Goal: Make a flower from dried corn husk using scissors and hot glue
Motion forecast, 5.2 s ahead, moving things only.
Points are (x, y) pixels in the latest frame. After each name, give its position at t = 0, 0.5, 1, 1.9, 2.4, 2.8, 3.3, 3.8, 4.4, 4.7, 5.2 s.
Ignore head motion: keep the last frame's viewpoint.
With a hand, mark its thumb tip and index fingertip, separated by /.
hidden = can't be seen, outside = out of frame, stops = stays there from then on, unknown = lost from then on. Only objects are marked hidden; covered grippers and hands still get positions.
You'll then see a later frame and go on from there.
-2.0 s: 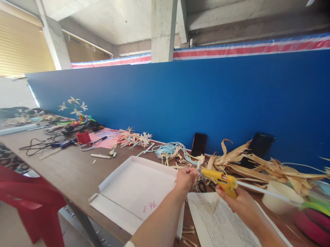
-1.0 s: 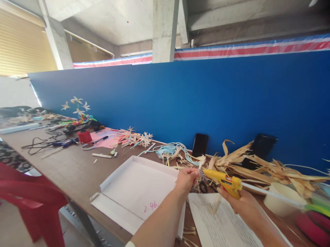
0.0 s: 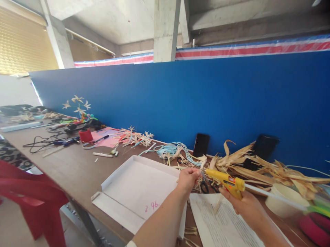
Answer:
yellow hot glue gun: (231, 183) (231, 183) (231, 183) (232, 183) (235, 182) (259, 184) (264, 214) (259, 216) (260, 221) stops
small corn husk flower on a thin stem: (202, 166) (201, 166) (201, 166) (202, 166) (201, 166) (201, 170) (203, 173) (205, 173) (205, 175) (206, 172) (212, 177)
left hand: (203, 170)/(202, 175) (202, 170)/(202, 174) (203, 170)/(202, 174) (203, 170)/(202, 174) (202, 170)/(201, 173) (202, 172)/(202, 175) (204, 175)/(204, 177) (206, 176)/(205, 179) (208, 176)/(206, 180) (207, 174)/(205, 179) (212, 180)/(209, 183)
right hand: (222, 187)/(223, 192) (222, 188)/(223, 193) (222, 188)/(223, 191) (222, 187)/(224, 193) (224, 186)/(226, 193) (247, 191)/(248, 194) (254, 213)/(267, 229) (253, 213)/(270, 239) (239, 183)/(238, 187) (215, 172)/(212, 175) (215, 176)/(213, 177)

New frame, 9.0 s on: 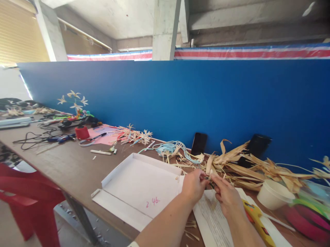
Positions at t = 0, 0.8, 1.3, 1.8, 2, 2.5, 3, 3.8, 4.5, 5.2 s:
left hand: (208, 182)/(206, 177) (208, 180)/(205, 177) (208, 180)/(207, 177) (210, 180)/(208, 179) (210, 180)/(207, 179) (210, 180)/(208, 179) (210, 180)/(208, 180) (211, 181)/(209, 182) (209, 183)/(208, 183) (213, 183)/(211, 183)

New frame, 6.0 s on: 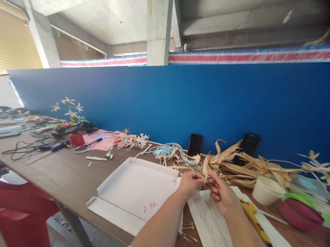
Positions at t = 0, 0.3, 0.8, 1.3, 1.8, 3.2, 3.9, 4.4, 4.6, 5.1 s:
small corn husk flower on a thin stem: (207, 177) (206, 176) (205, 178) (208, 181) (209, 181) (211, 181) (211, 181) (201, 173) (197, 169) (197, 168)
left hand: (208, 180)/(205, 181) (208, 179)/(205, 180) (205, 177)/(205, 179) (210, 184)/(207, 183) (211, 184)/(208, 183) (211, 185)/(210, 182) (210, 183)/(210, 182) (202, 172)/(201, 171) (199, 170)/(198, 169) (197, 169)/(197, 168)
right hand: (212, 173)/(208, 173) (214, 174)/(213, 173) (213, 174)/(212, 173) (210, 175)/(213, 181) (210, 175)/(213, 181) (214, 175)/(217, 182) (214, 174)/(215, 180) (220, 175)/(219, 176) (214, 193)/(213, 197) (204, 203)/(202, 205)

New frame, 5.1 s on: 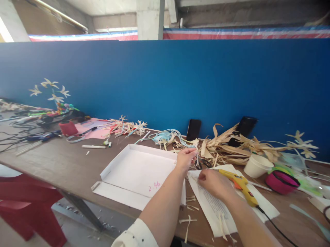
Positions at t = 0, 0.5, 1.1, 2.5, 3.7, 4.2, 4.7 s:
small corn husk flower on a thin stem: (197, 150) (197, 150) (200, 152) (201, 153) (207, 159) (204, 156) (208, 159)
small corn husk petal strip: (199, 180) (209, 175) (210, 162) (210, 159) (210, 165) stops
left hand: (199, 151)/(198, 150) (199, 151)/(198, 151) (203, 154)/(201, 154) (201, 153)/(201, 153) (208, 161)/(206, 161) (205, 157)/(204, 158) (210, 160)/(207, 160)
right hand: (204, 180)/(202, 182) (210, 175)/(210, 178) (212, 163)/(211, 163) (216, 161)/(213, 157) (214, 163)/(210, 165) (214, 165)/(211, 165) (215, 162)/(213, 162)

